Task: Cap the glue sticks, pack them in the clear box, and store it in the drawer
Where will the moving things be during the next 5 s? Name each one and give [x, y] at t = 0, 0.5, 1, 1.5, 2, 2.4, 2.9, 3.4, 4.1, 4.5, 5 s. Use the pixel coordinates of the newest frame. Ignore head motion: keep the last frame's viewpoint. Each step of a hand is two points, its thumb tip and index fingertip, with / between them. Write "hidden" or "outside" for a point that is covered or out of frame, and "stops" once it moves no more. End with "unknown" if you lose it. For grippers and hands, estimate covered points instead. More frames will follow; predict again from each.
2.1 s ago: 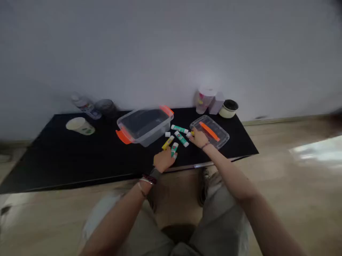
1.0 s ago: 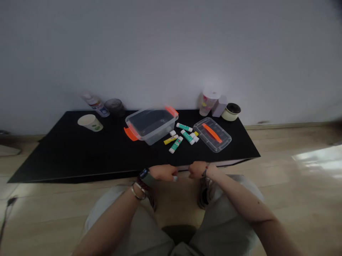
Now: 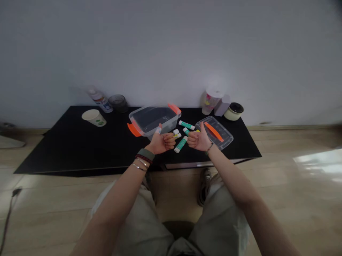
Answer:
green glue stick: [181, 145] [181, 145] [181, 145] [182, 145] [180, 140] [172, 139] [173, 144] [177, 143] [177, 149] [181, 150] [180, 146]
white glue stick cap: [198, 137] [198, 137] [198, 137] [198, 137] [198, 137] [198, 137] [198, 137] [192, 129] [187, 140] hidden hidden
left hand: [159, 123]/[163, 138] [156, 122]/[160, 137] [165, 123]/[165, 137] [179, 154]/[177, 155] [177, 139]/[178, 144] [175, 132]/[178, 138] [178, 136]/[179, 143] [184, 139]/[182, 142] [182, 140]/[184, 153] [185, 149]/[186, 153] [186, 149]/[183, 149]
right hand: [200, 121]/[197, 136] [203, 121]/[200, 136] [191, 128]/[193, 140] [186, 151]/[180, 145] [183, 150]/[176, 142] [191, 138]/[187, 131] [199, 140]/[200, 135] [191, 129]/[191, 131] [187, 137]/[187, 137] [183, 140]/[186, 146] [183, 135]/[182, 138]

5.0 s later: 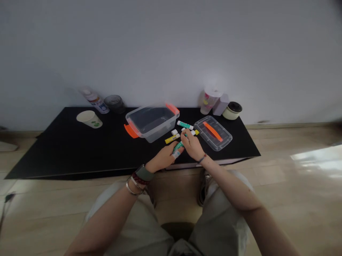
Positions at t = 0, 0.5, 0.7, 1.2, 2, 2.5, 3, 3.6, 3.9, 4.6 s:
green glue stick: [178, 148] [178, 153] [179, 148] [179, 151] [179, 149] [179, 149] [149, 118] [152, 122] hidden hidden
left hand: [185, 150]/[182, 149] [183, 148]/[184, 155] [185, 150]/[182, 151] [185, 153]/[182, 156] [184, 153]/[182, 151] [182, 153]/[181, 148] [153, 119]/[148, 113] [154, 128]/[152, 120] unknown
right hand: [181, 136]/[181, 139] [182, 139]/[184, 144] [182, 138]/[183, 143] [182, 141]/[180, 145] [180, 141]/[181, 145] [180, 139]/[182, 141] [181, 139]/[183, 133] [179, 141]/[181, 134] [178, 143]/[180, 135] [190, 140]/[191, 137]

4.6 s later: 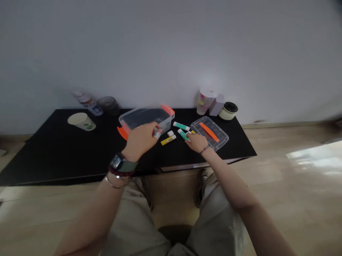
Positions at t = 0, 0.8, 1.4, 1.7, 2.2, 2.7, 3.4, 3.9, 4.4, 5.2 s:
green glue stick: [183, 136] [182, 130] [166, 142] [165, 143] [167, 146] [167, 151] [173, 150] [173, 147] [172, 145] [172, 151]
white glue stick cap: [189, 133] [188, 134] [188, 134] [186, 133] [177, 131] [176, 138] hidden hidden hidden hidden
left hand: [159, 132]/[159, 130] [172, 148]/[172, 149] [172, 138]/[172, 140] [171, 138]/[170, 142] [174, 139]/[173, 143] [173, 141]/[175, 149] [180, 147]/[178, 153] [177, 150]/[178, 143] [176, 146]/[177, 142] [177, 150]/[179, 151]
right hand: [186, 141]/[187, 138] [181, 137]/[186, 141] [190, 134]/[187, 132] [187, 135]/[185, 135] [179, 127]/[179, 131] [177, 136]/[177, 134] [177, 137]/[181, 143] [177, 136]/[178, 142] [176, 134]/[178, 141] [175, 141]/[178, 145]

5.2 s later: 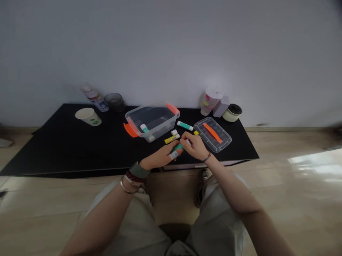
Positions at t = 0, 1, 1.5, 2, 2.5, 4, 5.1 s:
green glue stick: [177, 149] [179, 144] [145, 115] [153, 121] [151, 129] stops
white glue stick cap: hidden hidden [145, 108] [154, 117] [150, 123] [147, 124] [147, 124]
yellow glue stick cap: [196, 133] [196, 133] [196, 133] [196, 133] [196, 133] [196, 133] [189, 130]
left hand: [182, 149]/[183, 149] [181, 147]/[181, 141] [152, 115]/[145, 111] [156, 125]/[153, 116] [152, 127]/[149, 121] [168, 145]/[169, 139] [179, 143]/[178, 145]
right hand: [181, 140]/[182, 144] [180, 134]/[181, 140] [180, 133]/[180, 135] [176, 139]/[178, 138] [177, 141]/[178, 139] [176, 141]/[175, 139] [188, 128]/[187, 131]

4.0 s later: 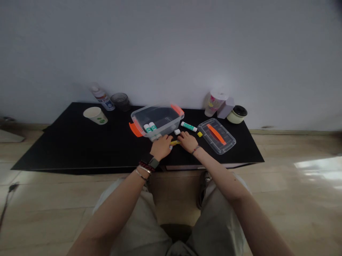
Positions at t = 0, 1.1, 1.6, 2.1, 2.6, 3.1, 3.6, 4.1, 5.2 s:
yellow glue stick: [175, 143] [180, 142] [179, 148] [182, 147] [182, 151] [183, 150] [182, 149] [183, 150] [161, 122]
yellow glue stick cap: [200, 134] [193, 132] [184, 141] hidden hidden hidden hidden hidden [160, 116]
left hand: [172, 145]/[173, 140] [183, 144]/[181, 146] [186, 142]/[185, 148] [186, 148]/[185, 151] [188, 147]/[187, 154] [188, 150]/[184, 156] [183, 152]/[182, 151] [189, 150]/[186, 155] [164, 121]/[160, 122]
right hand: [180, 142]/[179, 140] [193, 130]/[191, 133] [184, 139]/[184, 138] [184, 137]/[188, 142] [184, 137]/[183, 141] [184, 140]/[180, 138] [185, 140]/[180, 139] [185, 141]/[181, 140] [188, 134]/[189, 129]

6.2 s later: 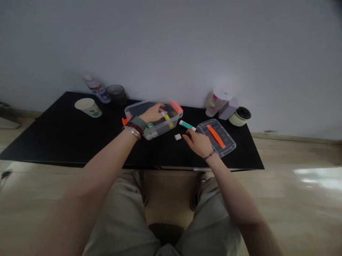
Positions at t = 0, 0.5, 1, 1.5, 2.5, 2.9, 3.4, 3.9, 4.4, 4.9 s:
green glue stick: [188, 126] [188, 126] [188, 126] [188, 126] [190, 126] [190, 131] [177, 141] [178, 141] [168, 150] [167, 151]
white glue stick cap: [178, 137] [178, 137] [176, 137] [170, 138] [172, 140] [170, 134] [169, 132] [172, 135] [164, 148] [165, 149]
left hand: [165, 115]/[166, 109] [170, 158]/[171, 156] [167, 148]/[167, 140] [170, 141]/[170, 139] [173, 143]/[172, 141] [168, 133]/[171, 133] [166, 131]/[170, 131] [171, 136]/[173, 131] [165, 127]/[176, 136] [170, 129]/[178, 135]
right hand: [184, 136]/[187, 134] [180, 140]/[176, 132] [177, 141]/[175, 136] [170, 144]/[169, 138] [189, 127]/[192, 125] [189, 120]/[186, 125] [169, 147]/[174, 146] [173, 145]/[179, 145] [170, 152]/[172, 148] [170, 153]/[171, 148]

